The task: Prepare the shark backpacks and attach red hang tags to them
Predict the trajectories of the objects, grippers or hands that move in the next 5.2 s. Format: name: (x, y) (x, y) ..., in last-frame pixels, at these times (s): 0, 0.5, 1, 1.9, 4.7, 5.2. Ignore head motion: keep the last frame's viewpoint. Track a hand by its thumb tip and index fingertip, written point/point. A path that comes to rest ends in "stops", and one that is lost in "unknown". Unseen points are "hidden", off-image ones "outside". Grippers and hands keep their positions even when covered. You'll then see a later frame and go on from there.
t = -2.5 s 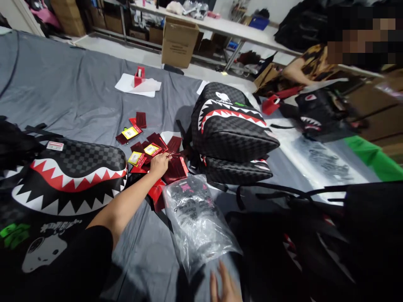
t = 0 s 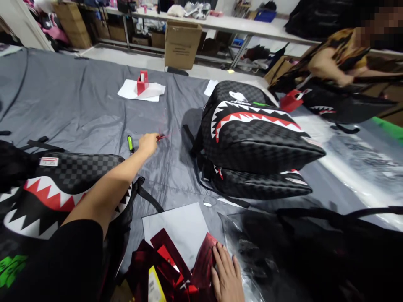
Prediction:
pile of red hang tags: (173, 273) outside outside outside stops
white paper sheet: (178, 233) (178, 233) (178, 233) outside hidden hidden
small bunch of red and yellow hang tags: (157, 138) outside hidden hidden hidden hidden
left hand: (155, 141)/(158, 140) outside/(134, 294) outside unknown
right hand: (214, 269)/(214, 249) (214, 265)/(213, 250) (222, 276)/(218, 274) outside unknown

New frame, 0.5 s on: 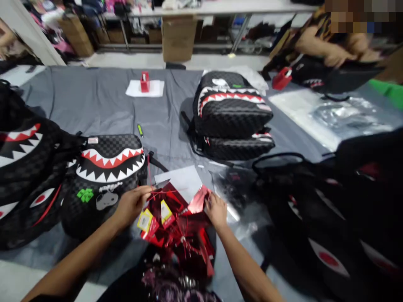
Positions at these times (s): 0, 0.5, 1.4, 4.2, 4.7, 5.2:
pile of red hang tags: (178, 226) (180, 229) (177, 241) stops
white paper sheet: (181, 183) (181, 183) (268, 291) hidden hidden hidden
left hand: (148, 193)/(155, 189) (159, 251)/(168, 227) outside outside unknown
right hand: (206, 200)/(206, 194) (211, 203)/(208, 204) outside unknown

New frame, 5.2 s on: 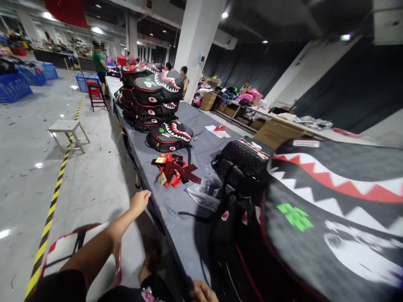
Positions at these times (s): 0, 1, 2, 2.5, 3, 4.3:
red hang tag with yellow label: hidden hidden (177, 144) (183, 162) (175, 207) (206, 275)
left hand: (149, 193)/(152, 194) (176, 147)/(178, 148) (179, 140)/(177, 141) (190, 150)/(194, 153) (202, 218)/(201, 225) (205, 270)/(214, 277)

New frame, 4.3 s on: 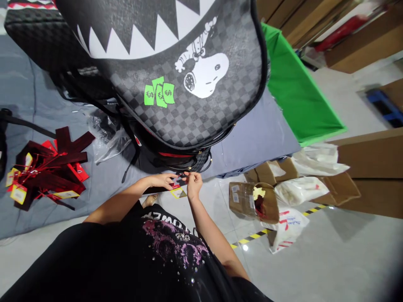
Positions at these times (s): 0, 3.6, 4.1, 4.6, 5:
red hang tag with yellow label: (176, 186) hidden hidden (181, 171) (168, 182)
left hand: (174, 187)/(178, 178) (126, 49)/(121, 46) (139, 64)/(127, 61) (68, 70)/(71, 73) (151, 187)/(157, 188)

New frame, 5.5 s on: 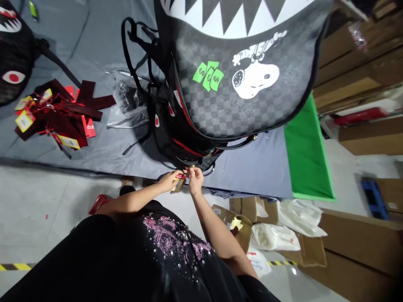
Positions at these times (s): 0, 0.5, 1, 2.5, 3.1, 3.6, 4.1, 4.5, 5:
red hang tag with yellow label: (180, 179) (174, 177) (181, 179) (175, 186) (176, 190) (179, 190) (183, 177) stops
left hand: (177, 180)/(183, 174) (176, 174)/(179, 174) (179, 180)/(179, 183) (177, 174)/(179, 177) (178, 177)/(178, 178) (180, 179)/(179, 178) (181, 178)/(181, 176) (181, 180)/(181, 180) (180, 180)/(181, 182)
right hand: (191, 167)/(190, 169) (187, 170)/(185, 172) (185, 171)/(182, 173) (181, 174)/(179, 178) (180, 175)/(180, 177) (178, 175)/(182, 175) (180, 175)/(184, 174) (180, 176)/(184, 175) (181, 179)/(182, 175)

